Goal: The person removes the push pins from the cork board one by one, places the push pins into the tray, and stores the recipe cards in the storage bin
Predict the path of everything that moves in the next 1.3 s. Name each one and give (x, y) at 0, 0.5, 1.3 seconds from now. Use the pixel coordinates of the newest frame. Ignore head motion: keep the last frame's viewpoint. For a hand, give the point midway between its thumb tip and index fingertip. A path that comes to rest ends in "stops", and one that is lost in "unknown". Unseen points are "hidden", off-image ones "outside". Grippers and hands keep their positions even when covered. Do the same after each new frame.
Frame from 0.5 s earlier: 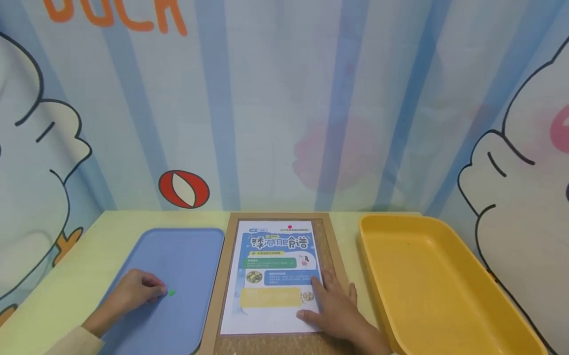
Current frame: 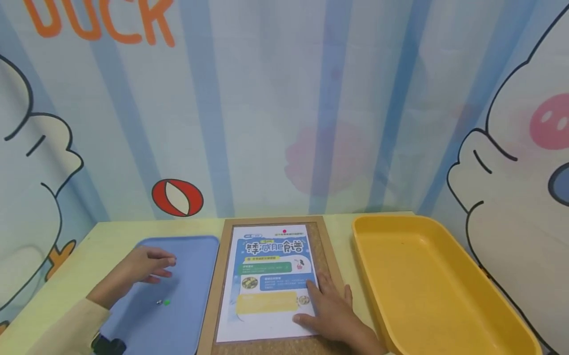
left hand: (184, 256) (228, 231) (267, 211)

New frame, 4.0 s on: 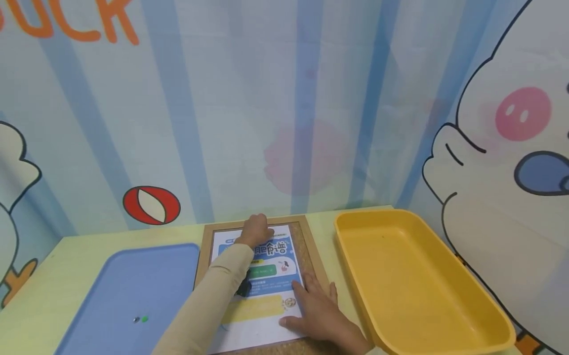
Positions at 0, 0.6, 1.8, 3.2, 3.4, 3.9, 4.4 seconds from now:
left hand: (270, 227) (267, 228) (252, 236) (245, 248) (244, 247) (242, 250) (237, 252)

